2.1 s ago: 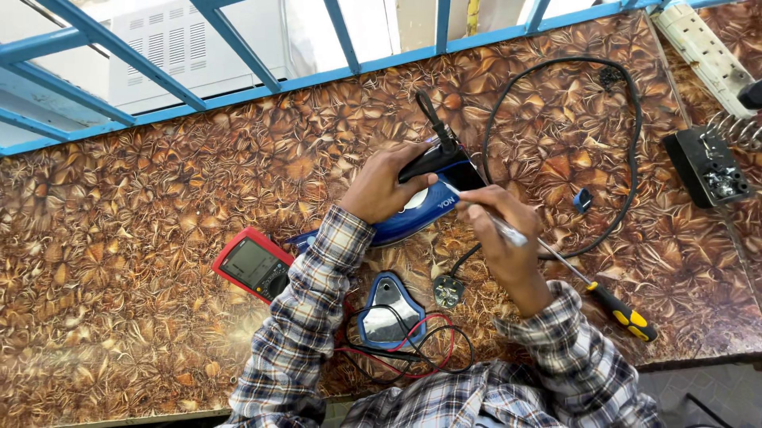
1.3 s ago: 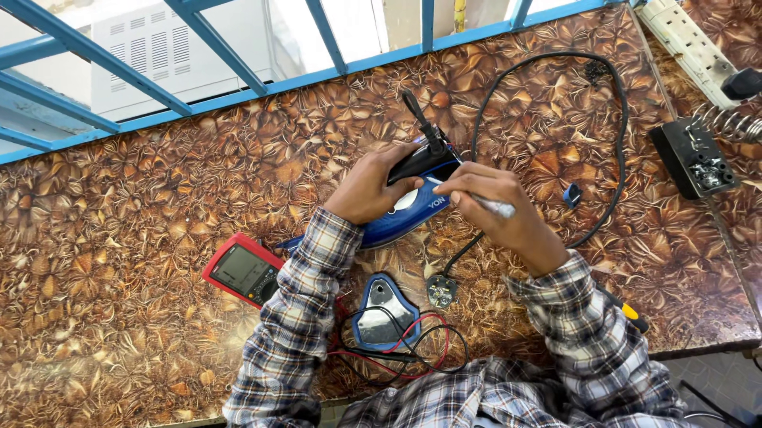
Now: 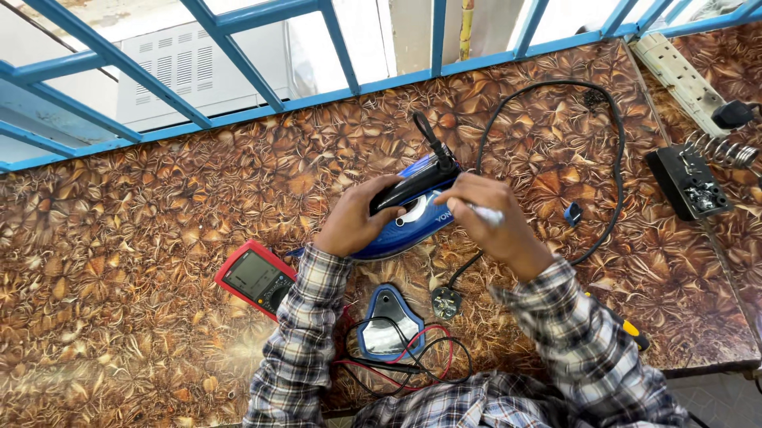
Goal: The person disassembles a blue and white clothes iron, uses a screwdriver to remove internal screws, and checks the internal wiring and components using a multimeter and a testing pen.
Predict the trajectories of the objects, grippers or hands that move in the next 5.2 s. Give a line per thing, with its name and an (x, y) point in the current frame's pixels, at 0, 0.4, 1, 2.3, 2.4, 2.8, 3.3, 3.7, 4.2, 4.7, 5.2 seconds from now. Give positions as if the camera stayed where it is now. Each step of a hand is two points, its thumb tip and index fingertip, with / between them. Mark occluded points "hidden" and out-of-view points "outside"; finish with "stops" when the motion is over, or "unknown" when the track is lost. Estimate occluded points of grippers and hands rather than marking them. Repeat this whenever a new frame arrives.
blue and black clothes iron: (402, 219) (400, 216) (398, 217) (396, 217) (396, 218) (400, 213) (407, 207) (415, 218) (429, 208) (435, 205) (436, 206)
clear-handled tester screwdriver: (469, 207) (458, 166) (450, 228) (448, 242) (448, 242) (509, 233) (525, 262) (486, 271) (482, 266) stops
left hand: (403, 212)/(405, 178) (401, 207)/(404, 179) (397, 204)/(405, 175) (390, 199)/(404, 174) (390, 199)/(405, 174) (430, 182)/(413, 176) (442, 169)/(433, 187) (450, 171)/(425, 197) (412, 262)/(420, 222) (414, 258)/(425, 224) (415, 254)/(421, 224)
right hand: (455, 204)/(439, 201) (435, 168)/(435, 185) (429, 219)/(414, 218) (438, 230)/(425, 225) (438, 229)/(425, 221) (497, 226)/(479, 219) (513, 252)/(496, 246) (470, 266)/(469, 256) (473, 266)/(465, 256) (476, 271)/(470, 257) (469, 272)/(464, 256)

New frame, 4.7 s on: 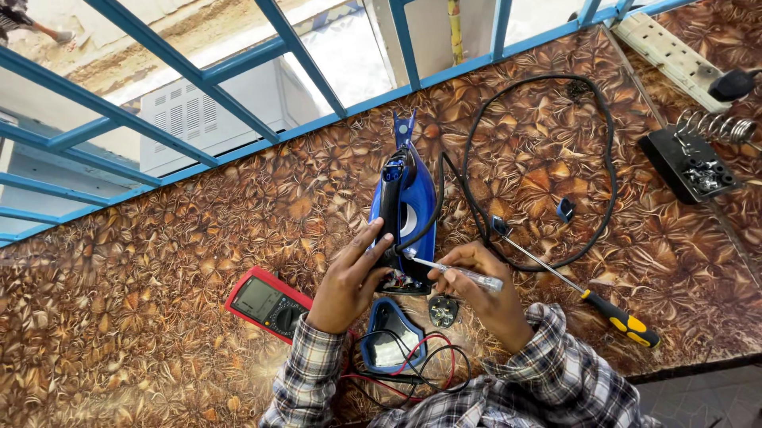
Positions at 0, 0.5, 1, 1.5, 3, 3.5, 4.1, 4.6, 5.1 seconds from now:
clear-handled tester screwdriver: (457, 273) (453, 274) (447, 279) (431, 282) (457, 255) (448, 256) (447, 242) (463, 239) (449, 219)
left hand: (391, 270)/(396, 237) (391, 267)/(392, 237) (390, 267)/(390, 239) (403, 270)/(381, 229) (398, 263)/(372, 230) stops
right hand: (448, 278)/(445, 265) (441, 279)/(438, 264) (437, 281)/(430, 272) (413, 283)/(406, 276) (440, 250)/(428, 245) (429, 250)/(422, 249) (433, 240)/(425, 238) (449, 235)/(440, 230) (439, 217)/(430, 215)

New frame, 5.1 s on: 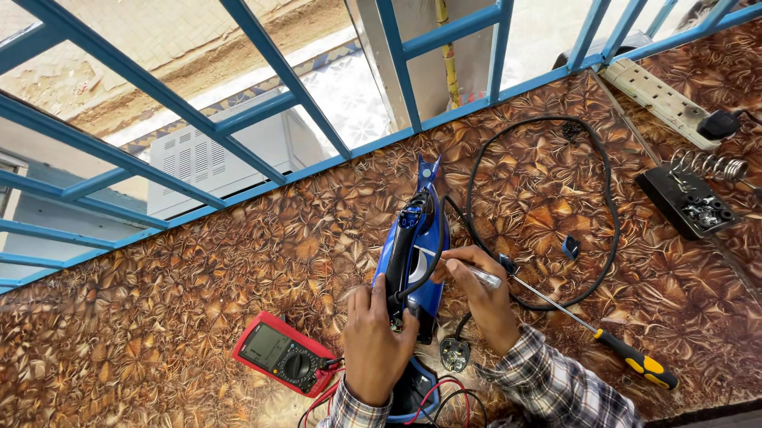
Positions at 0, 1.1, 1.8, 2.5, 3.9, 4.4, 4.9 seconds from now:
clear-handled tester screwdriver: (460, 265) (455, 258) (464, 243) (464, 207) (459, 235) (462, 237) (466, 238)
right hand: (449, 263)/(440, 260) (453, 256)/(443, 246) (456, 238)/(445, 233) (449, 207)/(442, 214) (459, 238)/(450, 226) (456, 236)/(443, 227) (464, 229)/(450, 223)

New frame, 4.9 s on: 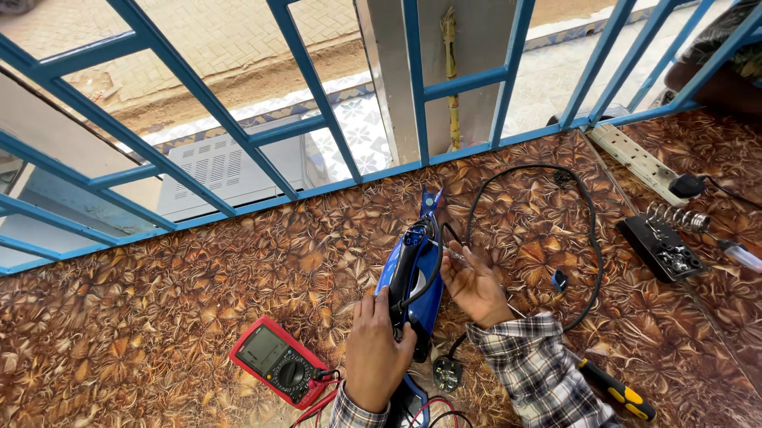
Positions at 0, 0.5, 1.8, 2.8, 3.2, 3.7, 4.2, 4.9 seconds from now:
clear-handled tester screwdriver: (467, 262) (465, 262) (462, 261) (501, 261) (440, 311) (445, 276) (471, 191) (430, 322)
left hand: (406, 325)/(384, 287) (397, 297)/(392, 280) (428, 232)/(421, 228) (428, 232)/(418, 229) (401, 222)/(395, 224) (364, 229)/(368, 226) (397, 291)/(382, 270) (394, 297)/(378, 274)
right hand: (466, 252)/(452, 247) (465, 255)/(453, 246) (464, 251)/(448, 246) (495, 257)/(480, 251) (409, 322)/(419, 306) (414, 297)/(429, 266) (457, 221)/(454, 195) (431, 340)/(424, 309)

